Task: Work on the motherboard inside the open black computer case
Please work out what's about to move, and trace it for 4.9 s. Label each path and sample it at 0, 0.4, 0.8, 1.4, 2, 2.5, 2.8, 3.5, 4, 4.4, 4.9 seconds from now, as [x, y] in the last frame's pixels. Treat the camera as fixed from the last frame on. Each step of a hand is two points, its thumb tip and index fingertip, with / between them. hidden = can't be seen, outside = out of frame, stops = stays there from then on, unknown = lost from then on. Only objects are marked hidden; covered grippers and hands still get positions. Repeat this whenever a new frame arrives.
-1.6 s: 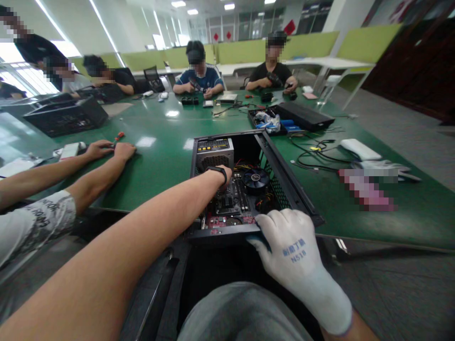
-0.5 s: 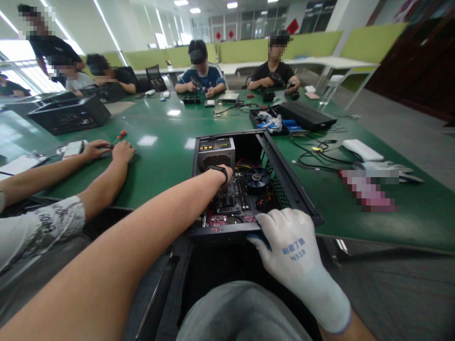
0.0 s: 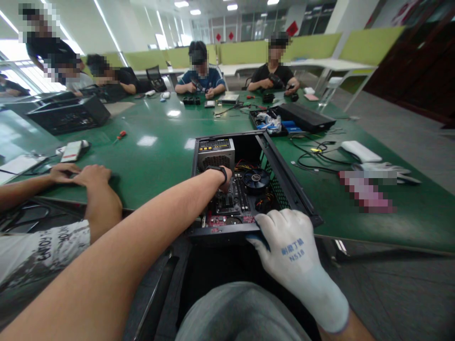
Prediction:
open black computer case: [245, 188] [245, 187] [238, 172] [226, 129] [234, 143] [242, 178] [246, 186] stops
right hand: [253, 236]/[258, 222] [253, 234]/[258, 222] [248, 200]/[256, 192] [232, 138]/[235, 130] [234, 160]/[242, 154] [250, 218]/[257, 209] [254, 234]/[258, 221] stops

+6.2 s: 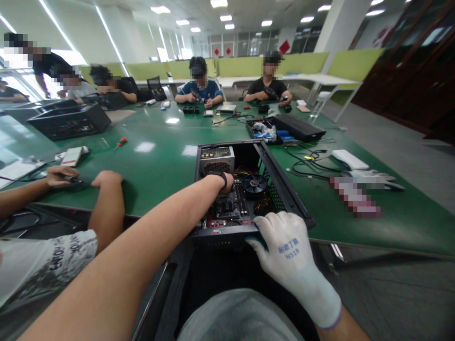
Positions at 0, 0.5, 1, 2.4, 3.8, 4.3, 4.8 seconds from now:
open black computer case: [244, 191] [244, 191] [245, 190] [244, 193] [244, 192] [244, 191] [238, 178]
right hand: [251, 236]/[256, 225] [251, 237]/[257, 226] [251, 237]/[257, 226] [251, 237]/[257, 226] [251, 236]/[257, 225] [251, 237]/[256, 225] [245, 208]/[253, 200]

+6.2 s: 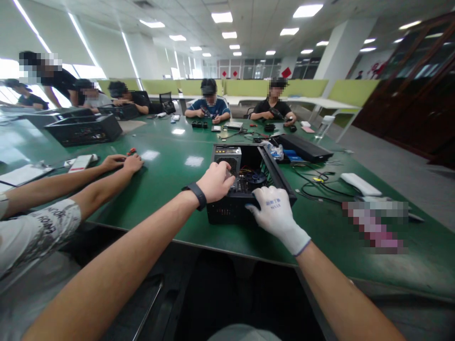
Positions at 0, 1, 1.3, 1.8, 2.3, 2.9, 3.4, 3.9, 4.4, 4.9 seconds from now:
open black computer case: [247, 181] [257, 218] stops
right hand: [248, 204]/[255, 197] [266, 274]/[272, 263] [266, 274]/[271, 262] stops

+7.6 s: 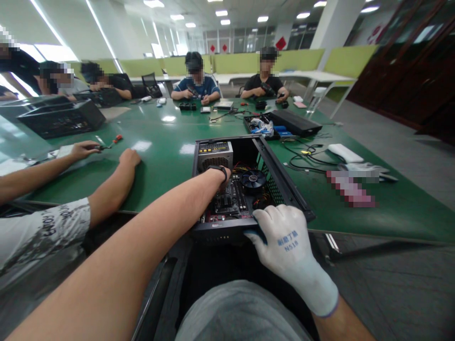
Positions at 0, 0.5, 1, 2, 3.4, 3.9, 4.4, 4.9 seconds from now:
open black computer case: [242, 188] [242, 188] [242, 188] [242, 188] [243, 187] [238, 177] [225, 139] [221, 132]
left hand: [221, 194]/[222, 186] [218, 193]/[221, 185] [218, 193]/[220, 184] [218, 193]/[222, 184] [231, 191]/[228, 184] [242, 151]/[234, 156] [216, 139]/[210, 152] [209, 159]/[205, 164]
right hand: [249, 230]/[256, 218] [249, 231]/[256, 218] [249, 231]/[256, 218] [249, 231]/[256, 219] [249, 230]/[256, 218] [246, 210]/[255, 201] [229, 150]/[234, 142] [227, 141]/[231, 134]

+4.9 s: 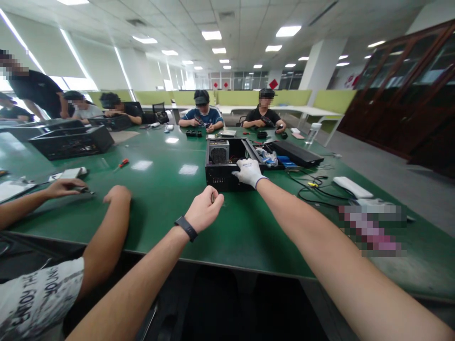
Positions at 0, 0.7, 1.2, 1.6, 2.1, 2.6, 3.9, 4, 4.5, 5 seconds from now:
open black computer case: [230, 163] [252, 214] [263, 237] stops
left hand: [222, 195]/[217, 200] [242, 208]/[241, 199] [242, 238]/[238, 222] [236, 240]/[233, 221] [235, 236]/[233, 222] [236, 232]/[236, 220] [232, 237]/[233, 226] [231, 237]/[234, 226] [236, 239]/[234, 228] unknown
right hand: [236, 172]/[239, 165] [262, 254]/[269, 243] [278, 308]/[283, 292] [279, 308]/[286, 294] [278, 307]/[285, 293] [277, 307]/[283, 291] [279, 309]/[286, 294] stops

